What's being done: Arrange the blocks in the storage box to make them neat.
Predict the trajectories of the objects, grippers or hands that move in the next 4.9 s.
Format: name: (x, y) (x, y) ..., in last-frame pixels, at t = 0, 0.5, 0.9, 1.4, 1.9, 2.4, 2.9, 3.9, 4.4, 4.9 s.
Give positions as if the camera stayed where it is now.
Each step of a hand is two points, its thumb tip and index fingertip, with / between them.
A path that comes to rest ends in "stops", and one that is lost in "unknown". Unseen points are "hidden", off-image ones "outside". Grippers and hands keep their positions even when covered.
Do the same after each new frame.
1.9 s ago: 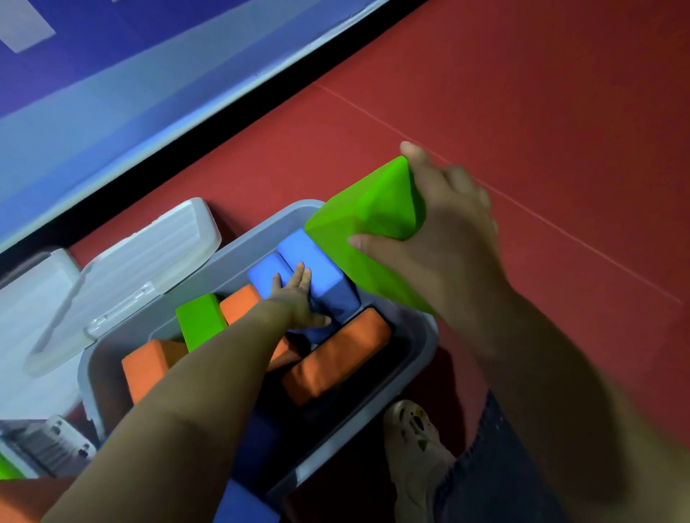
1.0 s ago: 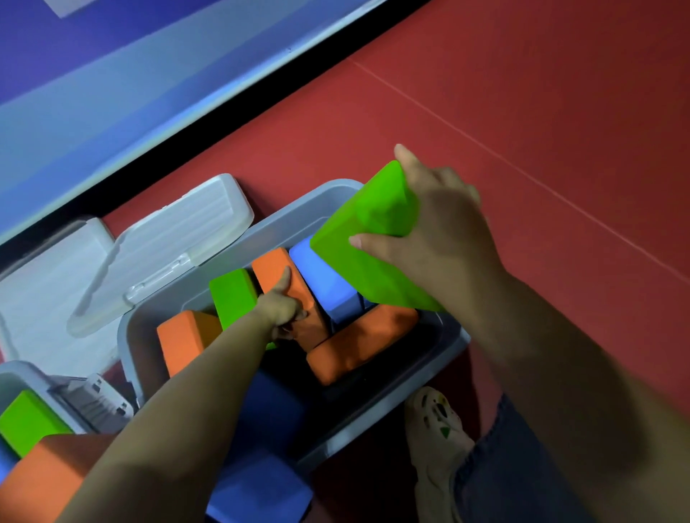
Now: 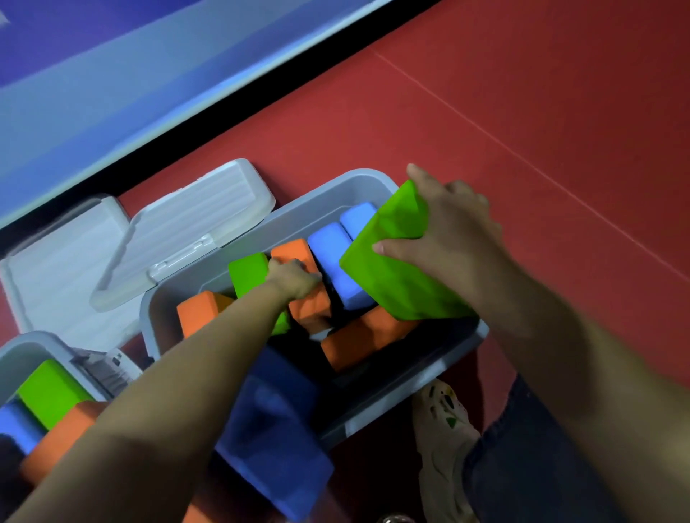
green foam block: (397, 262) (289, 327) (251, 407) (276, 434) (278, 470) outside (272, 405) (306, 311) (323, 416) (276, 413)
orange foam block: (59, 440) (59, 440) outside outside outside outside outside (3, 505) outside outside
blue foam block: (275, 448) (275, 448) (275, 448) (275, 448) (275, 448) (229, 427) (310, 331) (245, 300) (274, 306) (274, 306)
orange foam block: (302, 280) (317, 307) stops
left hand: (313, 255)/(290, 255) (165, 354)/(147, 332) (105, 478)/(48, 442) (65, 491)/(44, 484) (67, 479)/(38, 471) outside (145, 386)/(120, 377) outside outside outside
right hand: (371, 243)/(408, 158) (253, 318)/(279, 200) (236, 422)/(273, 302) (262, 454)/(321, 349) (257, 510)/(330, 360) outside/(311, 408) (293, 473)/(362, 385) (313, 372)/(337, 286) (312, 416)/(359, 310) (251, 423)/(294, 319)

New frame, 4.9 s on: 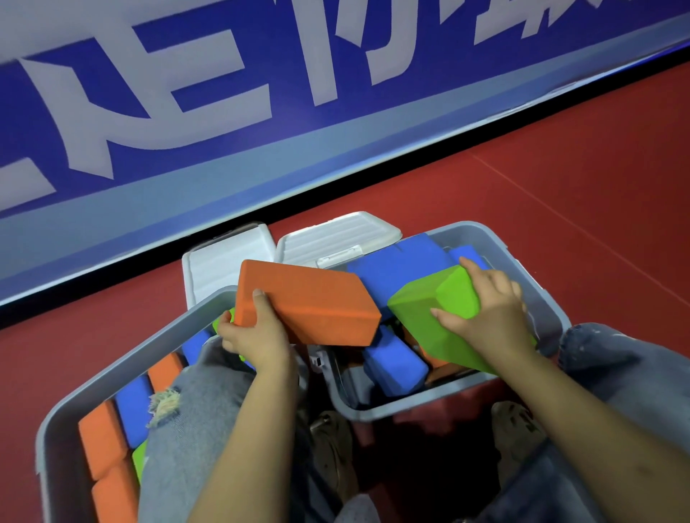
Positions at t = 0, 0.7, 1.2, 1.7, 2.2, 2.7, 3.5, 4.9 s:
green foam block: (442, 313) (512, 279) (494, 297) (460, 309) (462, 304) (467, 309) (461, 309) (442, 327)
orange foam block: (309, 304) (364, 271) (384, 255) (380, 259) stops
blue foam block: (395, 361) (395, 361) (395, 361) (395, 361) (390, 354) (376, 363) (389, 349) (376, 346)
left hand: (256, 289)/(233, 309) (308, 279)/(303, 300) (364, 274)/(353, 292) (378, 343)/(367, 355) (413, 336)/(355, 351) (393, 357)/(346, 366) (419, 351)/(361, 344) (412, 357)/(372, 320)
right hand: (429, 313)/(461, 263) (490, 297)/(529, 239) (477, 306)/(497, 247) (453, 319)/(465, 264) (456, 316)/(468, 261) (463, 321)/(472, 264) (457, 330)/(457, 272) (430, 314)/(456, 270)

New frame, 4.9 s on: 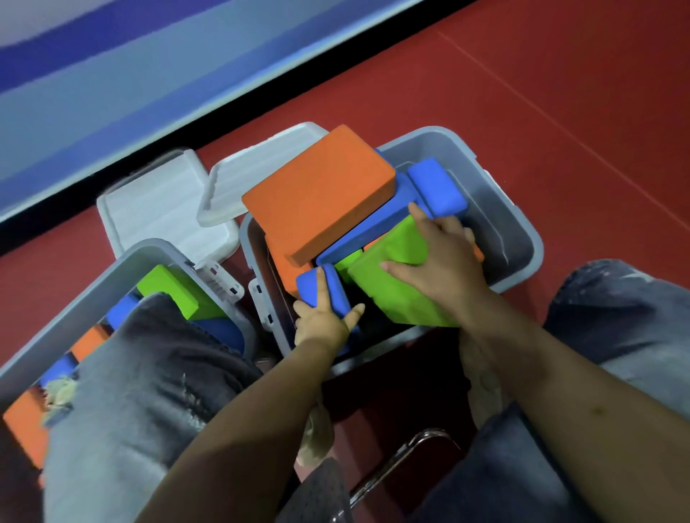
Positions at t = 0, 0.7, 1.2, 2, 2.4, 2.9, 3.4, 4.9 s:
green foam block: (397, 275) (375, 278) (359, 300) (370, 295) (371, 295) (371, 306) stops
orange foam block: (474, 250) (474, 250) (474, 250) (474, 250) (474, 250) (440, 265) (429, 265) (428, 231)
blue foam block: (326, 297) (321, 302) (324, 311) (328, 292) (330, 291) (330, 311) stops
left hand: (367, 304)/(319, 267) (350, 316)/(317, 283) (344, 308)/(308, 293) (366, 303)/(332, 275) (360, 303)/(333, 278) (425, 242)/(413, 245) (430, 220)/(416, 214) (413, 270)/(400, 267)
right hand: (381, 261)/(412, 200) (357, 253)/(396, 208) (359, 305)/(377, 264) (371, 307)/(385, 272) (373, 310)/(381, 278) (443, 271)/(442, 253) (458, 250)/(451, 231) (452, 254)/(431, 205)

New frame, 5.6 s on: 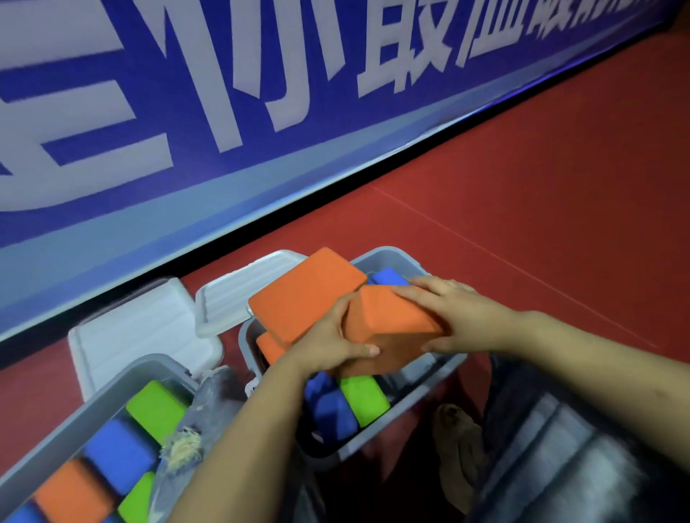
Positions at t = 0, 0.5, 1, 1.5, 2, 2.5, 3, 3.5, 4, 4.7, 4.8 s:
orange foam block: (304, 293) (304, 293) (310, 291) (310, 298) (309, 295) (383, 259) (415, 269) (436, 292) (417, 314) (410, 337) (410, 339)
blue foam block: (353, 316) (353, 316) (353, 316) (353, 316) (353, 316) (353, 316) (353, 316) (330, 303) (329, 304) (337, 309) (339, 308)
orange foam block: (390, 327) (404, 328) (387, 349) (379, 364) (384, 361) stops
left hand: (378, 352)/(364, 294) (346, 329)/(313, 278) (307, 315)/(272, 295) (279, 309)/(276, 330) (296, 306)/(290, 320) (343, 289)/(345, 300) (332, 312)/(333, 314) (321, 330)/(314, 338) (319, 326)/(317, 337) (320, 322)/(313, 330) (326, 323)/(323, 330)
right hand: (418, 349)/(391, 283) (424, 342)/(425, 285) (386, 366)/(402, 323) (393, 385)/(391, 350) (384, 361)/(397, 335) (429, 254)/(466, 245) (442, 271)/(465, 232) (446, 285)/(458, 244) (422, 321)/(431, 278) (405, 363)/(422, 327) (404, 366)/(422, 329)

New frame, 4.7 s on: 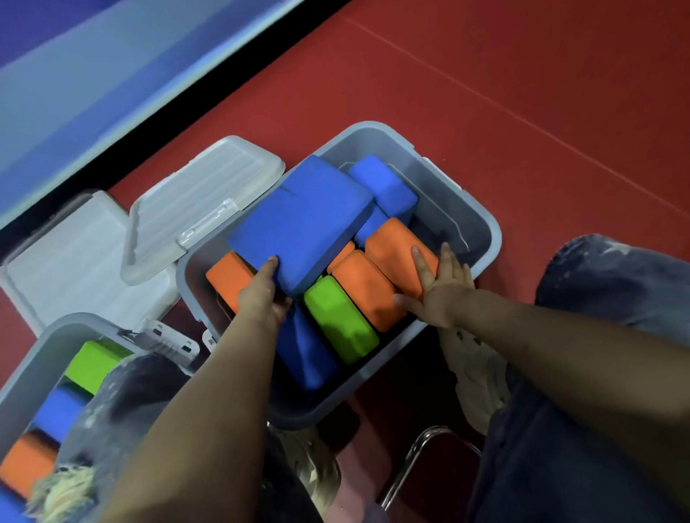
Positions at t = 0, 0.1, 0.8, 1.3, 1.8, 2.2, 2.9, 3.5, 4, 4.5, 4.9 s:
orange foam block: (401, 254) (401, 256) (404, 249) (419, 271) (419, 271) (419, 271) (402, 271) (409, 272) stops
blue foam block: (303, 224) (306, 224) (321, 183) (401, 186) (466, 123) (541, 117) (507, 216) (471, 235) (461, 195) (451, 213) (461, 222)
left hand: (278, 253)/(273, 260) (286, 254)/(285, 260) (302, 220)/(313, 222) (390, 258)/(402, 265) (500, 200)/(484, 221) (445, 260)/(420, 268) (427, 284)/(418, 253) (436, 246)/(396, 227) (476, 215)/(438, 195) (451, 223)/(406, 203) (462, 224)/(438, 182)
right hand: (394, 297)/(416, 245) (393, 299)/(417, 247) (388, 285)/(418, 251) (426, 269)/(449, 220) (484, 193)/(481, 164) (585, 88)/(612, 36) (487, 174)/(494, 116) (435, 209)/(452, 157) (469, 170)/(475, 127) (468, 223)/(449, 191) (489, 202)/(463, 173)

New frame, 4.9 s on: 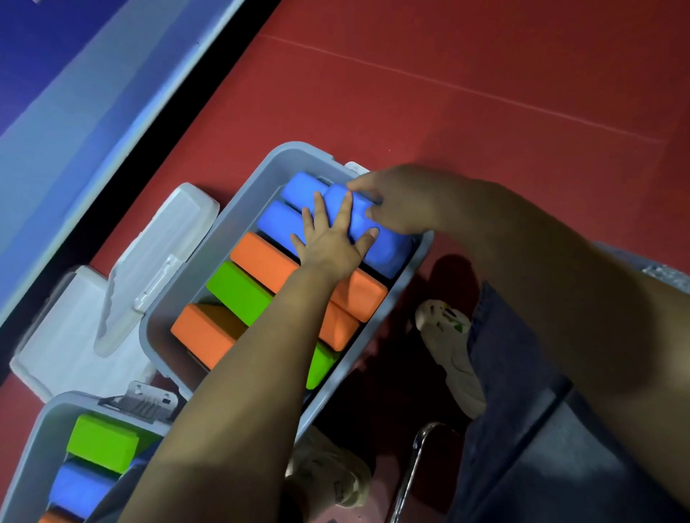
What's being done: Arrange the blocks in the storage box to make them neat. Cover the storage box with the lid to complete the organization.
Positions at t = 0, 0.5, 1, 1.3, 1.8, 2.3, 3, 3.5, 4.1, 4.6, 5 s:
blue foam block: (369, 230) (377, 224) (384, 228) (373, 245) (369, 231) stops
blue foam block: (248, 367) (248, 367) (248, 367) (248, 367) (248, 367) (248, 367) (256, 357) (260, 383) (269, 382) stops
white plastic box lid: (156, 266) (156, 266) (156, 266) (156, 266) (156, 266) (156, 266) (156, 266) (156, 266) (156, 266) (156, 258) (157, 245)
left hand: (376, 229)/(347, 192) (390, 228)/(355, 191) (399, 240)/(369, 204) (379, 261)/(355, 221) (365, 298)/(359, 269) (290, 323)/(273, 301) (302, 339)/(291, 319) (277, 376)/(276, 360) (142, 370)/(138, 357) (97, 346)/(126, 350) (85, 314)/(87, 319)
right hand: (377, 210)/(351, 184) (375, 197)/(362, 173) (372, 174)/(359, 155) (370, 192)/(361, 170) (349, 238)/(352, 207) (332, 260)/(327, 234) (340, 340)/(331, 314) (359, 297)/(363, 259) (194, 336)/(198, 297) (178, 276)/(185, 285) (163, 279)/(180, 281)

